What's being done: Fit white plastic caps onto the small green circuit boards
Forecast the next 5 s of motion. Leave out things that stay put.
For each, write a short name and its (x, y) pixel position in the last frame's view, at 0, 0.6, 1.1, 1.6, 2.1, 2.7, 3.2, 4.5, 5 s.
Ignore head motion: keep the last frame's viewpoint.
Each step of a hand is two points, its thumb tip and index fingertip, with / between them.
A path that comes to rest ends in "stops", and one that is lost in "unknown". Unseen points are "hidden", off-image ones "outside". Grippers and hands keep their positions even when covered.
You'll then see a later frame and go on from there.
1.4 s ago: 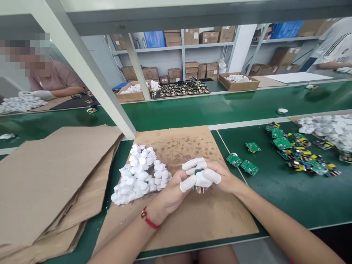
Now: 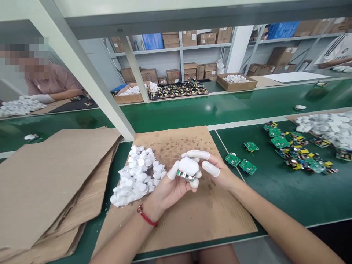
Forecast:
green circuit board with white cap: (188, 169) (193, 175) (195, 180) (196, 177) (200, 181) (201, 181) (198, 176) (192, 184) (193, 184)
left hand: (184, 160)/(195, 168) (187, 172)/(198, 175) (192, 177)/(202, 179) (190, 174)/(194, 179) (197, 178)/(200, 192) (198, 175)/(207, 182) (193, 166)/(204, 173) (206, 186)/(205, 174) (203, 180)/(206, 183)
right hand: (202, 163)/(188, 154) (203, 166)/(181, 163) (205, 173)/(186, 170) (197, 189)/(183, 167) (200, 180)/(184, 171) (200, 185)/(184, 170) (208, 197)/(186, 154) (191, 203)/(179, 182) (191, 200)/(179, 181)

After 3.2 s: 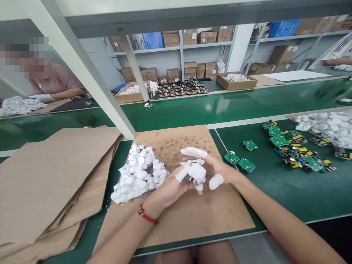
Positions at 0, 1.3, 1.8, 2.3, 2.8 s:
green circuit board with white cap: (196, 174) (191, 181) (192, 181) (195, 180) (189, 172)
left hand: (192, 164)/(203, 170) (205, 183)/(204, 171) (202, 177)/(205, 181) (190, 168)/(202, 183) (180, 156)/(201, 169)
right hand: (206, 194)/(185, 152) (190, 200)/(178, 179) (190, 197)/(178, 179) (190, 194)/(178, 171) (188, 184)/(180, 163)

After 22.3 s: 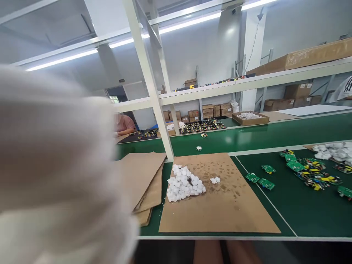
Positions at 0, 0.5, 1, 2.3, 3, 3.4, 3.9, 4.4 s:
small green circuit board: (252, 177) (252, 177) (252, 175) hidden (216, 180) (215, 178) (221, 179) (215, 176)
white plastic cap: (215, 180) (215, 180) (215, 180) (223, 165) (221, 171) (219, 171) (227, 167) (225, 165)

